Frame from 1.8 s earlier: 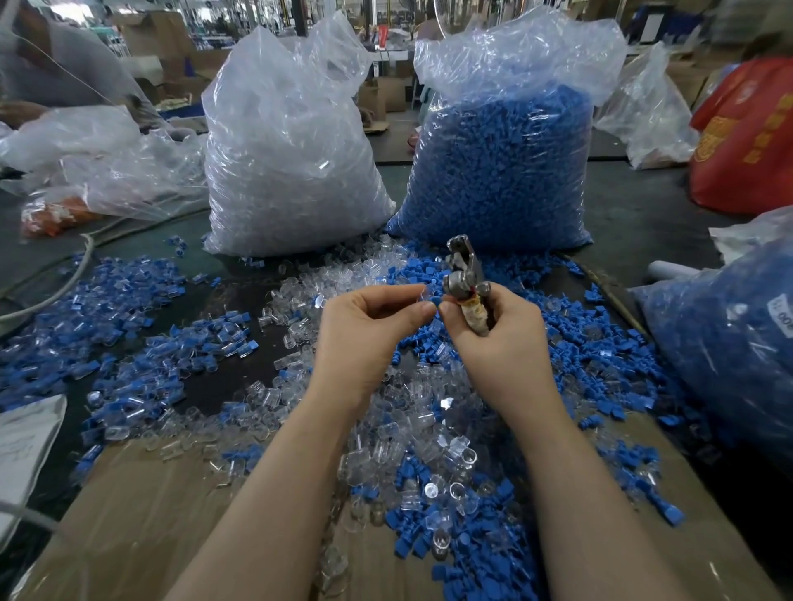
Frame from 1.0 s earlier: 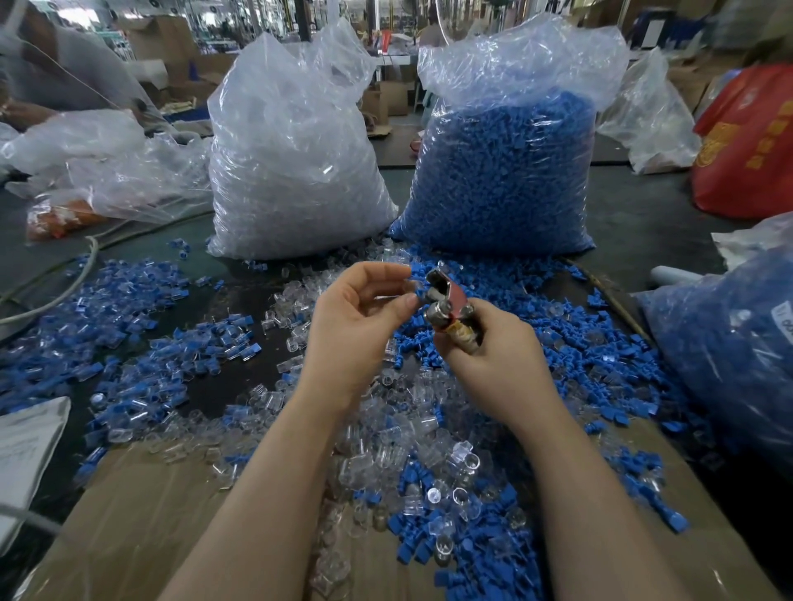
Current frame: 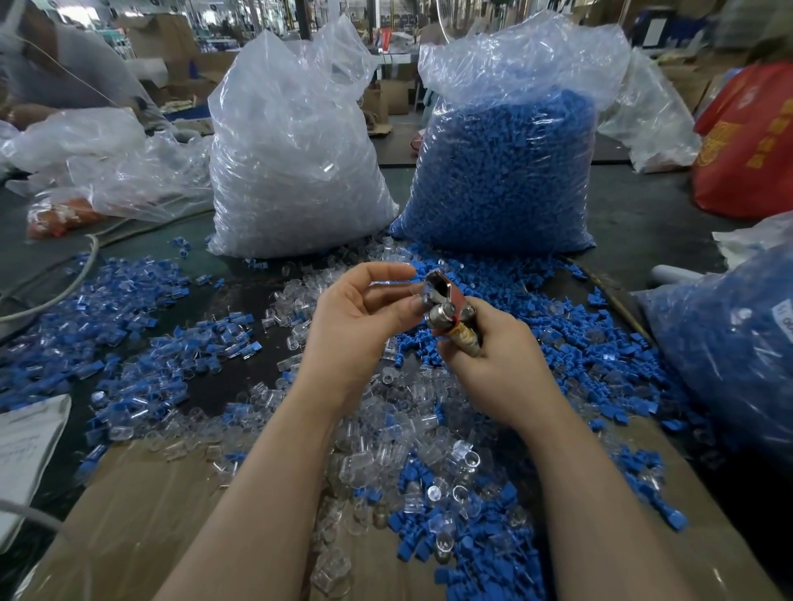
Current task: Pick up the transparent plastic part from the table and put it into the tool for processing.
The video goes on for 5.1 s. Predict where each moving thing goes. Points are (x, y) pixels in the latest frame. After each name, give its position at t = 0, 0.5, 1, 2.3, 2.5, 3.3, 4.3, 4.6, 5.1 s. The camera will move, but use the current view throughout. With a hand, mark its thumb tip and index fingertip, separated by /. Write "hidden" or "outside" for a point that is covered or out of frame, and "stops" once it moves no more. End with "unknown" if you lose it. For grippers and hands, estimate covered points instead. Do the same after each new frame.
metal crimping pliers: (450, 312) (449, 313) (450, 310) (465, 305) (463, 305) (454, 301) (465, 293) stops
clear plastic part with blue insert: (426, 295) (424, 292) (407, 288) hidden hidden hidden hidden hidden hidden
left hand: (427, 304)/(417, 275) (421, 303)/(414, 274) (403, 300)/(405, 276) (361, 347)/(379, 338) (373, 348)/(384, 343) (423, 325)/(429, 314) (383, 356)/(402, 343) (385, 359)/(402, 348) (403, 356)/(409, 341)
right hand: (443, 341)/(439, 333) (452, 343)/(444, 335) (453, 340)/(452, 332) (459, 333)/(465, 333) (458, 333)/(464, 335) (428, 323)/(435, 314) (438, 316)/(447, 315) stops

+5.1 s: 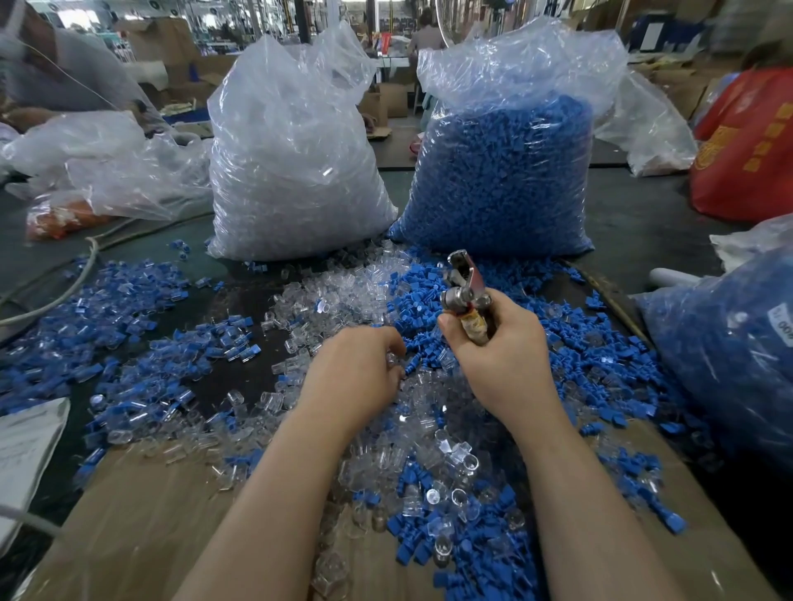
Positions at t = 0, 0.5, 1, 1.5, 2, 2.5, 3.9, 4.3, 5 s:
metal crimping pliers: (465, 296) (466, 295) (473, 291) (475, 289) (472, 291) (472, 292) (447, 322) (444, 324) (462, 310)
clear plastic part with blue insert: (394, 359) (398, 361) (413, 313) (425, 316) (429, 311) (433, 306) (420, 302) (418, 303) (193, 333)
left hand: (402, 359)/(408, 344) (413, 361)/(408, 345) (425, 331)/(409, 306) (436, 331)/(423, 313) (437, 325)/(426, 312) (439, 319)/(430, 306) (417, 315)/(404, 291) (416, 315)/(405, 288) (186, 328)/(199, 316)
right hand: (440, 315)/(448, 319) (440, 316)/(450, 320) (439, 309)/(450, 315) (440, 307)/(449, 311) (435, 309)/(444, 309) (440, 311)/(446, 314) (444, 344)/(439, 339) (451, 351)/(445, 348) (457, 336)/(462, 339)

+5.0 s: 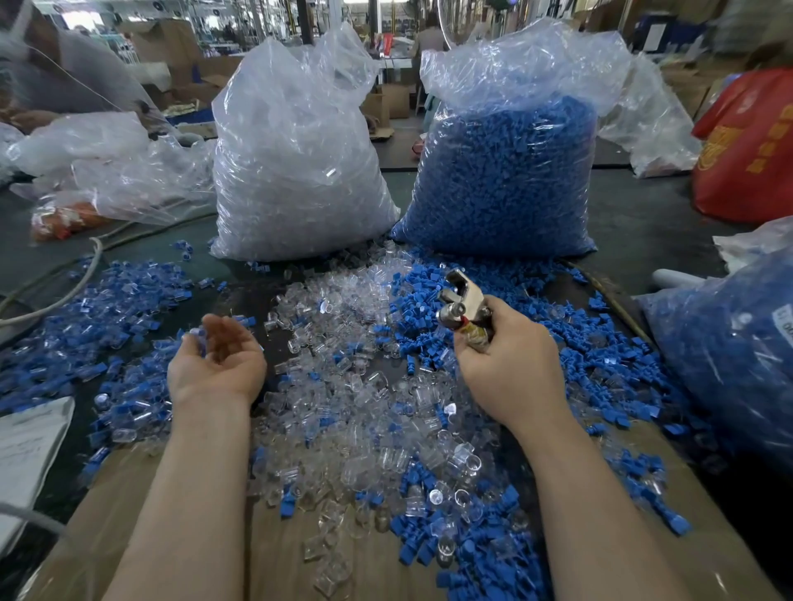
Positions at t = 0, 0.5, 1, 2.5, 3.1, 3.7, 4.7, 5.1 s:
metal crimping pliers: (465, 311) (468, 310) (464, 311) (470, 298) stops
left hand: (189, 329)/(203, 317) (379, 315)/(378, 309) (407, 361)/(415, 354) (355, 346)/(368, 339) (362, 358)/(368, 348) (351, 339)/(358, 339) (410, 312)/(413, 303) (417, 319)/(425, 308)
right hand: (459, 337)/(465, 340) (463, 337)/(466, 337) (459, 336)/(465, 341) (439, 317)/(451, 322) (439, 317)/(450, 326) (440, 316)/(450, 325) (441, 311)/(452, 320) (436, 316)/(449, 325)

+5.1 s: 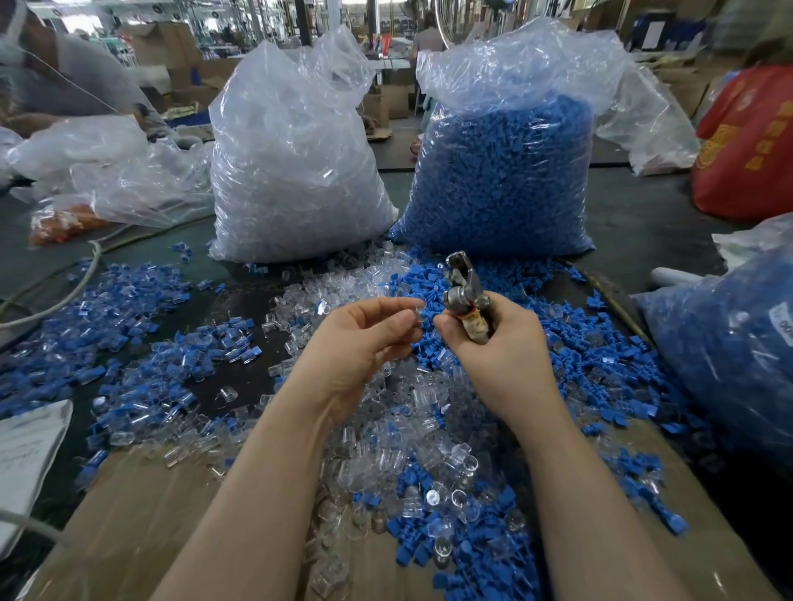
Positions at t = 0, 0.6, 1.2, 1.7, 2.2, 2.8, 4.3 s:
metal crimping pliers: (466, 296) (463, 299) (474, 294) (451, 317) (447, 321) (447, 322) (460, 313)
left hand: (414, 319)/(422, 308) (428, 326)/(425, 308) (420, 315)/(418, 298) (418, 309)/(413, 288) (421, 313)/(414, 286) (420, 313)/(415, 285) (336, 348)/(354, 344)
right hand: (433, 316)/(446, 324) (436, 320)/(443, 320) (449, 310)/(453, 319) (435, 336)/(439, 332) (446, 344)/(446, 342) (456, 351)/(451, 343) (454, 338)/(458, 331)

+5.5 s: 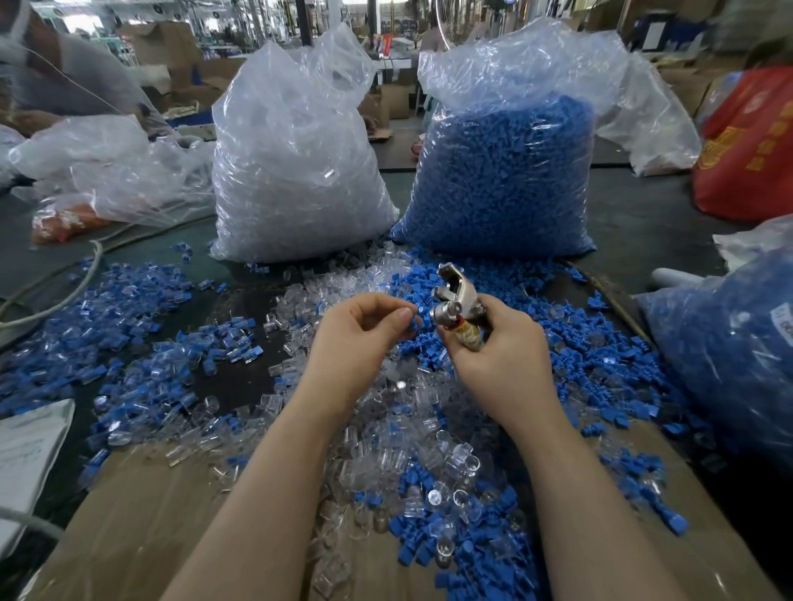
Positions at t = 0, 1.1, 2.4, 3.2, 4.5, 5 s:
metal crimping pliers: (458, 309) (457, 305) (471, 297) (469, 299) (450, 321) (448, 325)
left hand: (406, 316)/(414, 313) (399, 359)/(408, 351) (421, 322)/(423, 307) (435, 321)/(433, 300) (418, 315)/(406, 291) (420, 315)/(406, 289)
right hand: (438, 330)/(448, 325) (434, 324)/(446, 326) (436, 313)/(450, 318) (441, 318)/(443, 319) (434, 340)/(444, 343) (448, 348)/(452, 351)

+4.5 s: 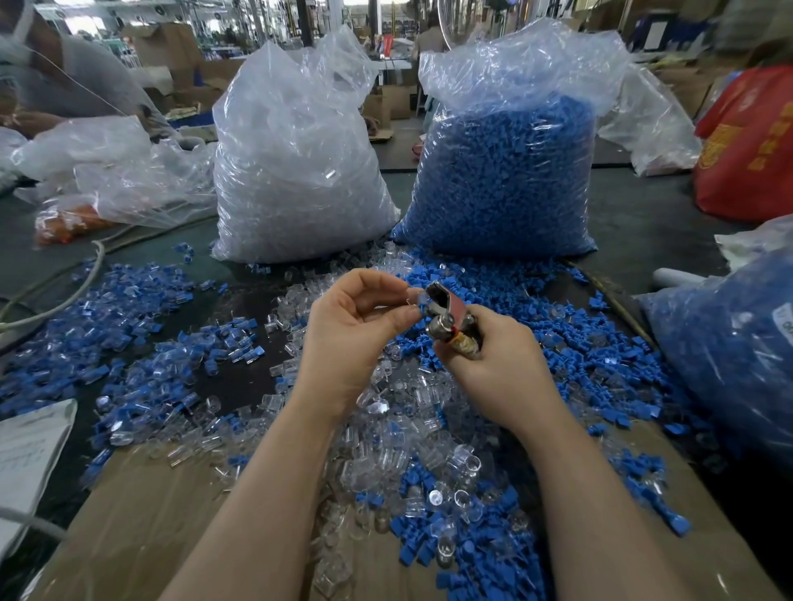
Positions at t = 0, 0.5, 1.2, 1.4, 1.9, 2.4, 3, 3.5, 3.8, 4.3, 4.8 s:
metal crimping pliers: (451, 321) (450, 325) (452, 323) (451, 324) (446, 329) (445, 327) (434, 287) (429, 289) (441, 286) (437, 294) (435, 283)
clear plastic part with blue insert: (416, 299) (420, 302) (227, 298) (175, 338) hidden hidden hidden hidden hidden hidden hidden
small clear plastic part: hidden hidden hidden hidden hidden hidden hidden hidden (397, 338) (396, 327) (412, 332)
left hand: (419, 315)/(408, 292) (421, 315)/(407, 289) (226, 293)/(234, 289) (168, 337)/(177, 321) (369, 285)/(372, 292) (434, 334)/(421, 302) (385, 352)/(377, 349) (393, 369)/(387, 362) (402, 345)/(396, 337) (396, 334)/(394, 324) (406, 333)/(417, 324)
right hand: (435, 340)/(445, 343) (449, 348)/(454, 352) (445, 344)/(452, 344) (445, 344)/(452, 345) (451, 352)/(453, 339) (455, 358)/(454, 336) (460, 338)/(460, 317) (440, 335)/(445, 342) (451, 334)/(458, 341) (452, 337)/(460, 346) (433, 329)/(441, 337)

